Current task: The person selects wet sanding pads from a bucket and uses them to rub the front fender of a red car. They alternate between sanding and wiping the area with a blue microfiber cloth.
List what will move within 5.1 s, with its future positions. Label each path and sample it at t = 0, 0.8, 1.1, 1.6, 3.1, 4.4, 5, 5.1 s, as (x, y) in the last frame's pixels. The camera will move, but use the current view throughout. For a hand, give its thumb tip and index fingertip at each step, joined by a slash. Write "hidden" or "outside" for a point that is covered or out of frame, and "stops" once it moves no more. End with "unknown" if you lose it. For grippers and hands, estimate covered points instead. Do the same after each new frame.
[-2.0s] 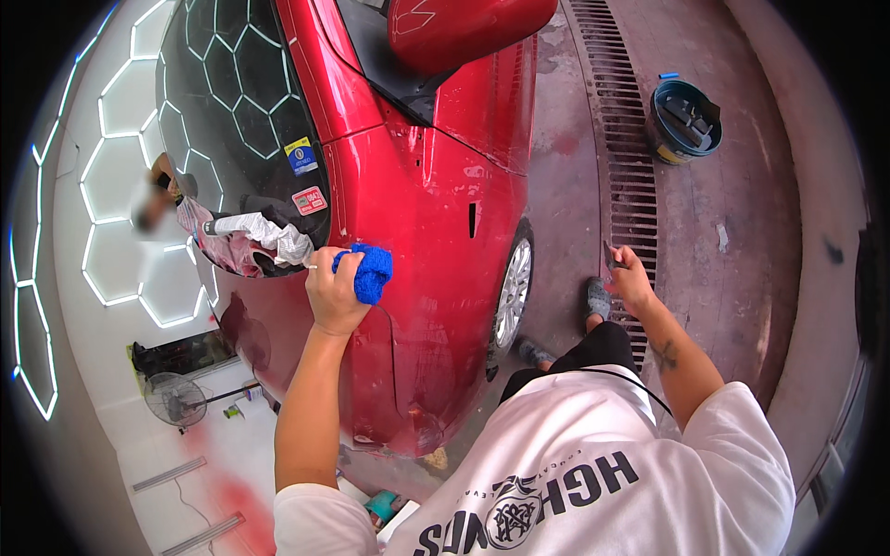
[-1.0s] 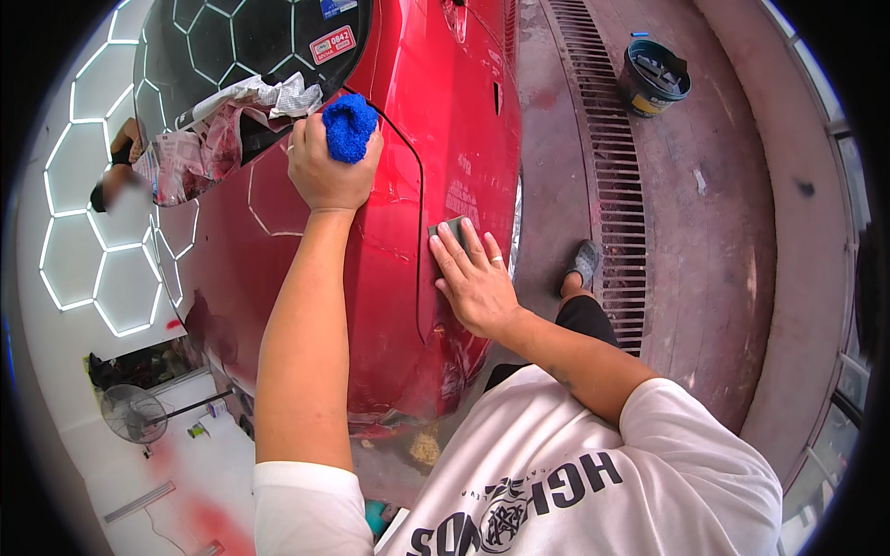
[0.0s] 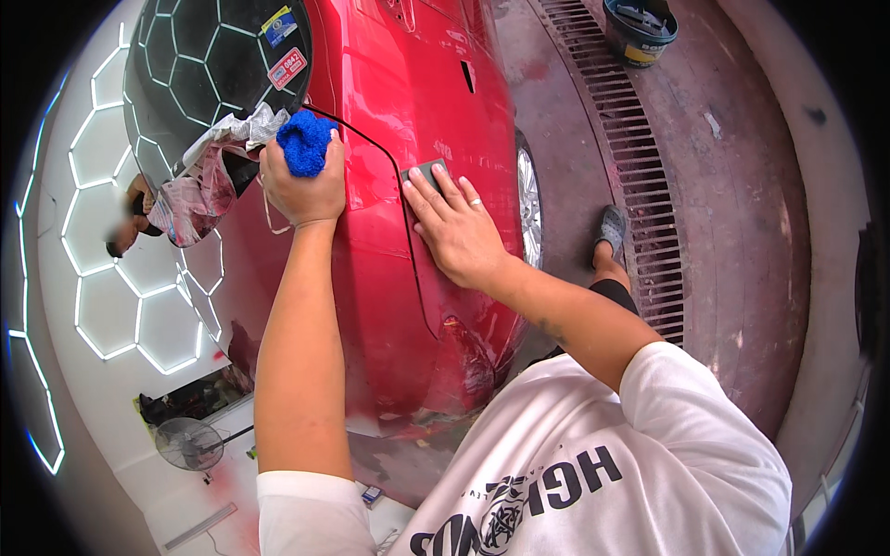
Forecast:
blue microfiber cloth: (306, 143) (314, 138) (317, 138) (319, 146) (381, 194) (368, 238) (359, 249) (370, 247)
dark sanding pad: (424, 179) (416, 160) (416, 152) (431, 164) (441, 199) (438, 227) (570, 170) (626, 221)
left hand: (334, 135)/(294, 135) (339, 133)/(294, 136) (341, 134)/(299, 137) (342, 138)/(301, 144) (376, 195)/(355, 182) (380, 236)/(348, 227) (371, 247)/(343, 231) (376, 237)/(354, 219)
right hand: (421, 233)/(411, 192) (413, 215)/(406, 169) (410, 211)/(408, 164) (438, 202)/(413, 164) (439, 248)/(426, 207) (433, 274)/(430, 229) (577, 170)/(573, 155) (639, 206)/(642, 194)

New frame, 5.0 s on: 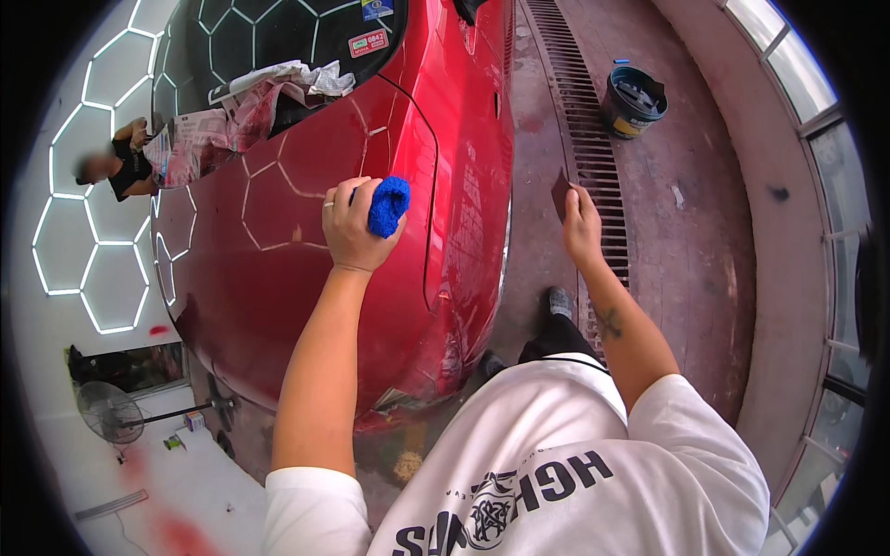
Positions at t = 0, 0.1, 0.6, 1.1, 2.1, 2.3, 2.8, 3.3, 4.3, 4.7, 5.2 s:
blue microfiber cloth: (387, 206) (397, 207) (455, 140) (425, 333) (403, 218) stops
dark sanding pad: (562, 196) (596, 252) (598, 254) (600, 256) (459, 266) (456, 297) (457, 269) (452, 291) (461, 236) (455, 287) (454, 292)
left hand: (395, 209)/(381, 184) (402, 202)/(394, 177) (463, 154)/(469, 142) (436, 331)/(432, 323) (409, 224)/(395, 202) stops
right hand: (568, 196)/(566, 186) (609, 239)/(612, 232) (627, 273)/(633, 283) (602, 258)/(606, 267) (441, 295)/(446, 261) (443, 315)/(447, 282) (442, 304)/(447, 266) (436, 316)/(441, 278) (455, 266)/(460, 230) (436, 323)/(443, 286) (439, 319)/(446, 285)

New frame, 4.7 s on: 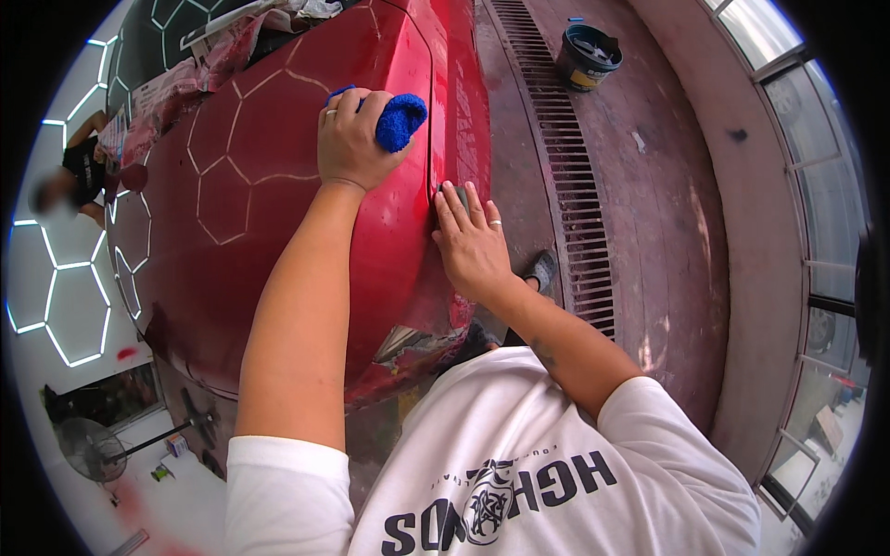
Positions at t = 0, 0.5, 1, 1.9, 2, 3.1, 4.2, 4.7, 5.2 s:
blue microfiber cloth: (396, 121) (398, 122) (396, 123) (394, 125) (395, 125) (391, 130) (406, 222) (383, 59) (389, 61)
dark sanding pad: (455, 200) (454, 205) (452, 185) (458, 122) (457, 127) (505, 138) (512, 160) (447, 168) (445, 133)
left hand: (402, 133)/(390, 102) (404, 131)/(392, 101) (402, 133)/(390, 102) (403, 136)/(390, 104) (403, 137)/(389, 104) (400, 142)/(400, 104) (413, 217)/(404, 209) (400, 64)/(382, 42) (403, 66)/(383, 44)
right hand: (438, 243)/(441, 201) (441, 238)/(444, 200) (441, 223)/(440, 182) (454, 154)/(456, 121) (455, 159)/(455, 125) (509, 126)/(512, 112) (505, 161)/(506, 144) (432, 205)/(436, 167) (430, 162)/(437, 128)

